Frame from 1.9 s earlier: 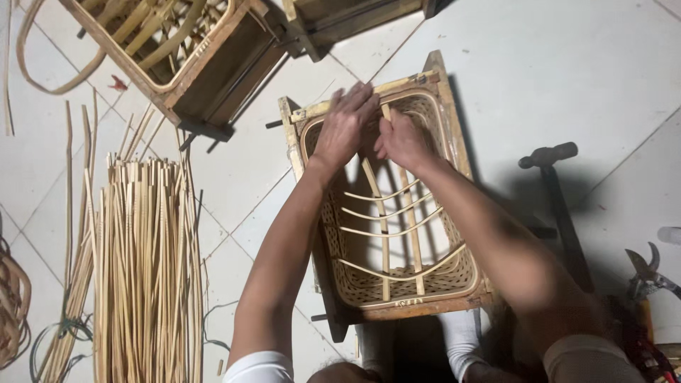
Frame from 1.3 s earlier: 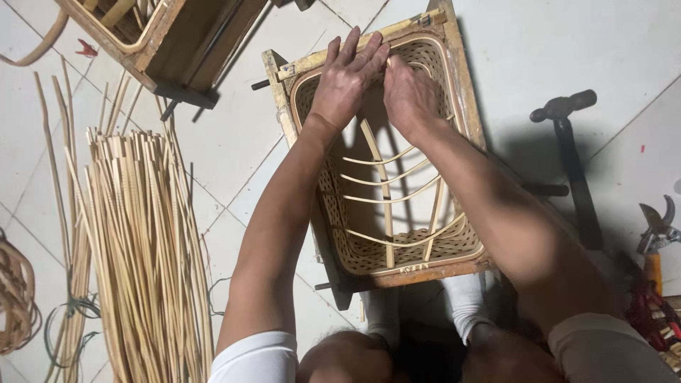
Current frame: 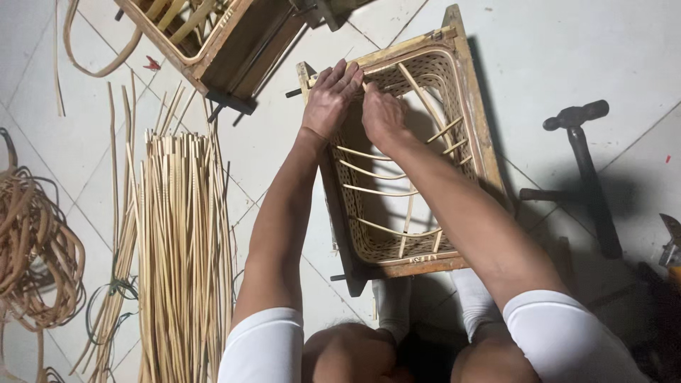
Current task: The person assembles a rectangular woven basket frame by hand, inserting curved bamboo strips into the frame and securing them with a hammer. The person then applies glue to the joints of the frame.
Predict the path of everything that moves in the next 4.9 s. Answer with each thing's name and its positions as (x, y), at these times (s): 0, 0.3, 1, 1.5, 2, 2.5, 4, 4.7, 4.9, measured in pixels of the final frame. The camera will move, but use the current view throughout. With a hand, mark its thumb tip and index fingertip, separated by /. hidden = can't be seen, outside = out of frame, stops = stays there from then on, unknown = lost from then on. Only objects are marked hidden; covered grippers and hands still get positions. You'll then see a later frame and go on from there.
woven basket in wooden frame: (402, 160) (405, 161) (375, 164) (373, 149) (380, 161) (404, 159) (395, 150) (405, 152) (404, 169)
ball-peen hammer: (586, 168) (586, 168) (594, 152) (308, 201) (406, 280) (590, 290) (616, 170) (614, 199) (614, 199)
small glue bottle with red nozzle: outside outside outside outside outside outside outside outside (654, 92)
long curved bamboo strip: (410, 170) (410, 153) stops
left hand: (344, 92)/(359, 68) (307, 116)/(298, 100) (321, 239)/(311, 217) (351, 281)/(310, 240) (359, 285)/(331, 248) (380, 295)/(402, 268) (352, 152)/(317, 136) (335, 104)/(303, 98) (344, 93)/(310, 73)
right hand: (370, 97)/(372, 97) (413, 108)/(414, 85) (566, 128)/(588, 135) (303, 207)/(294, 188) (406, 305)/(389, 273) (578, 295)/(579, 272) (610, 152)/(606, 164) outside (634, 92)/(644, 77)

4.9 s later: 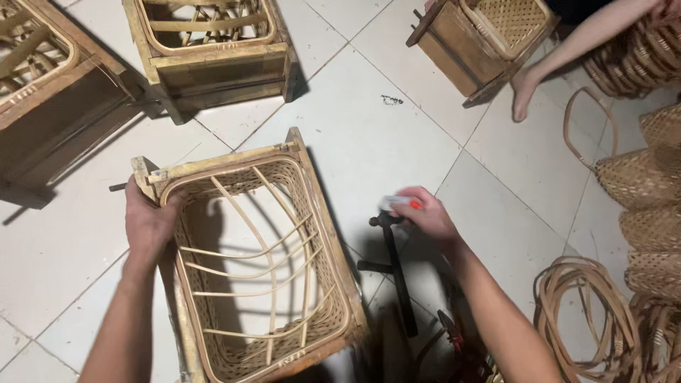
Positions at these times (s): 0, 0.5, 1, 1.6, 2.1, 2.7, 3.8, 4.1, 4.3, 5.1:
woven basket in wooden frame: (253, 266) (243, 268) (231, 264) (231, 264) (241, 262) (241, 261) (240, 262) (239, 263) (240, 264) (235, 271)
small glue bottle with red nozzle: (401, 202) (306, 184) (261, 189) (273, 176) (243, 174) (232, 178) (235, 176) (250, 169) (250, 172) (278, 162)
left hand: (183, 195)/(136, 172) (164, 200)/(137, 180) (227, 217)/(208, 194) (154, 214)/(100, 199) (148, 208)/(91, 191) (150, 209)/(89, 192) (149, 210)/(89, 192) (150, 209)/(87, 190) (150, 210)/(90, 191) (145, 215)/(89, 193)
right hand: (395, 204)/(396, 194) (269, 196)/(261, 184) (213, 207)/(212, 182) (229, 193)/(230, 173) (206, 189)/(200, 166) (196, 190)/(188, 166) (199, 184)/(196, 164) (223, 173)/(218, 154) (229, 175)/(222, 158) (268, 167)/(261, 147)

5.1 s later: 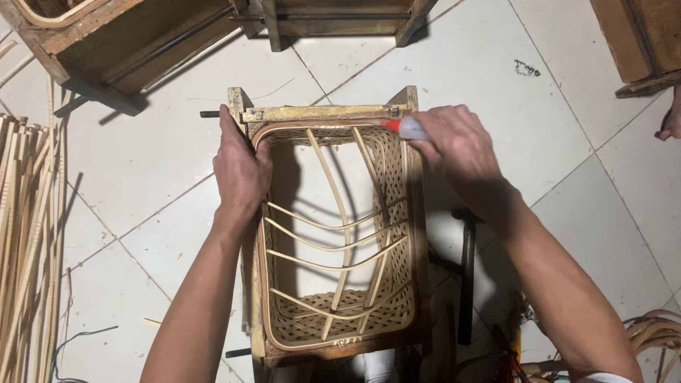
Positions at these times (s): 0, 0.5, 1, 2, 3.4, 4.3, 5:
ball-peen hammer: (467, 268) (467, 268) (467, 268) (500, 257) (485, 256) (487, 267) (487, 267)
small glue bottle with red nozzle: (408, 128) (378, 128) (477, 173) (434, 170) (434, 170) (417, 132) (411, 121)
left hand: (263, 145)/(219, 107) (266, 144)/(218, 103) (268, 140)/(220, 99) (254, 135)/(223, 98) (255, 141)/(215, 100) (263, 152)/(208, 109) (256, 156)/(206, 116)
right hand: (413, 141)/(415, 115) (386, 141)/(383, 112) (467, 182)/(474, 182) (493, 222)/(494, 230) (476, 235)/(486, 225) (417, 147)/(427, 119) (421, 133)/(421, 107)

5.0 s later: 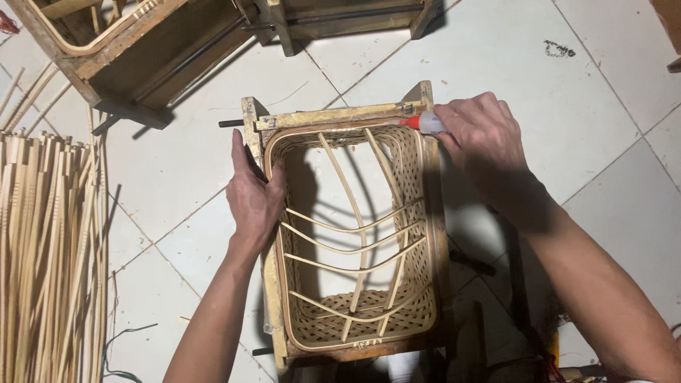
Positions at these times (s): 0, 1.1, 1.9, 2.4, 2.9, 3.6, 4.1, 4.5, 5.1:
woven basket in wooden frame: (351, 234) (346, 227) (347, 225) (346, 226) (347, 223) (353, 228) (351, 222) (350, 222) (357, 222)
small glue bottle with red nozzle: (428, 123) (438, 195) (442, 249) (441, 269) (445, 306) (450, 346) (448, 342) (445, 337) (424, 340)
left hand: (279, 166)/(232, 132) (288, 296)/(257, 267) (290, 295)/(261, 267) (291, 296)/(261, 269) (292, 295)/(263, 268) (297, 296)/(266, 268) (301, 342)/(283, 305) stops
right hand: (439, 135)/(437, 109) (439, 198)/(441, 214) (443, 254)/(440, 262) (444, 276)/(443, 284) (445, 317)/(442, 320) (451, 358)/(450, 363) (458, 361)/(460, 334) (464, 360)/(460, 335) (440, 364)/(436, 336)

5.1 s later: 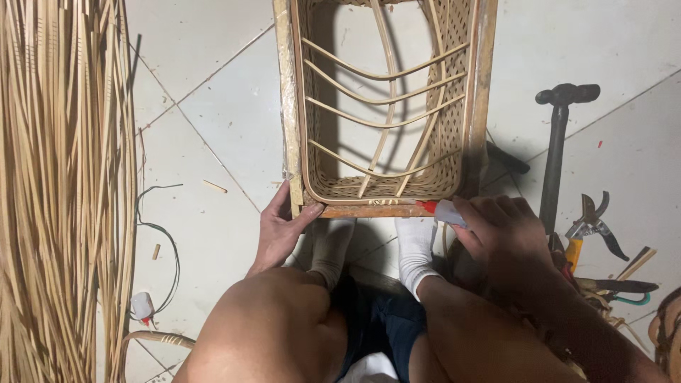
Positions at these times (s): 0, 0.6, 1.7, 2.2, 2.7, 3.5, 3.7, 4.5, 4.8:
woven basket in wooden frame: (385, 87) (383, 82) (388, 75) (391, 66) (382, 60) (391, 64) (390, 67) (390, 72) (387, 73)
small glue bottle with red nozzle: (446, 211) (422, 208) (373, 204) (307, 129) (298, 130) (303, 75) (298, 69) outside outside
left hand: (319, 207)/(297, 176) (316, 206)/(292, 176) (310, 200)/(294, 172) stops
right hand: (459, 234)/(460, 203) (430, 225)/(425, 199) (380, 221)/(382, 200) (318, 124)/(298, 113) (313, 118)/(291, 110) (324, 57)/(289, 51) (323, 49)/(288, 40) outside outside

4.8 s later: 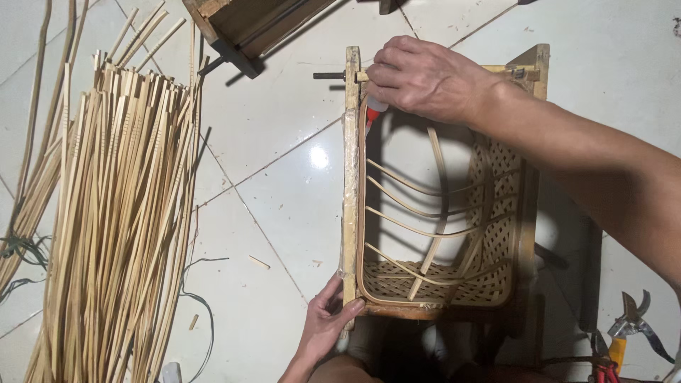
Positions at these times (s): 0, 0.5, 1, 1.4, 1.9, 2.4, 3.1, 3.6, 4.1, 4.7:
woven basket in wooden frame: (442, 191) (437, 194) (437, 194) (436, 194) (437, 197) (431, 203) (422, 197) (424, 199) (427, 193) (445, 210)
small glue bottle with red nozzle: (376, 105) (377, 78) (384, 68) (443, 71) (459, 89) (546, 101) (533, 215) (521, 263) (511, 294) (596, 226)
left hand: (363, 301)/(349, 265) (359, 303)/(346, 268) (359, 304)/(345, 268) (357, 303)/(343, 267) (355, 301)/(341, 268) (351, 302)/(339, 271) (346, 301)/(334, 271) (351, 304)/(339, 273) (351, 296)/(338, 264) (322, 224)/(322, 210)
right hand: (395, 83)/(374, 78) (396, 59)/(379, 52) (407, 51)/(388, 41) (461, 79)/(456, 50) (476, 103)/(477, 75) (556, 117)/(565, 89) (540, 217)/(526, 229) (526, 266)/(516, 275) (514, 300)/(506, 302) (577, 246)/(578, 235)

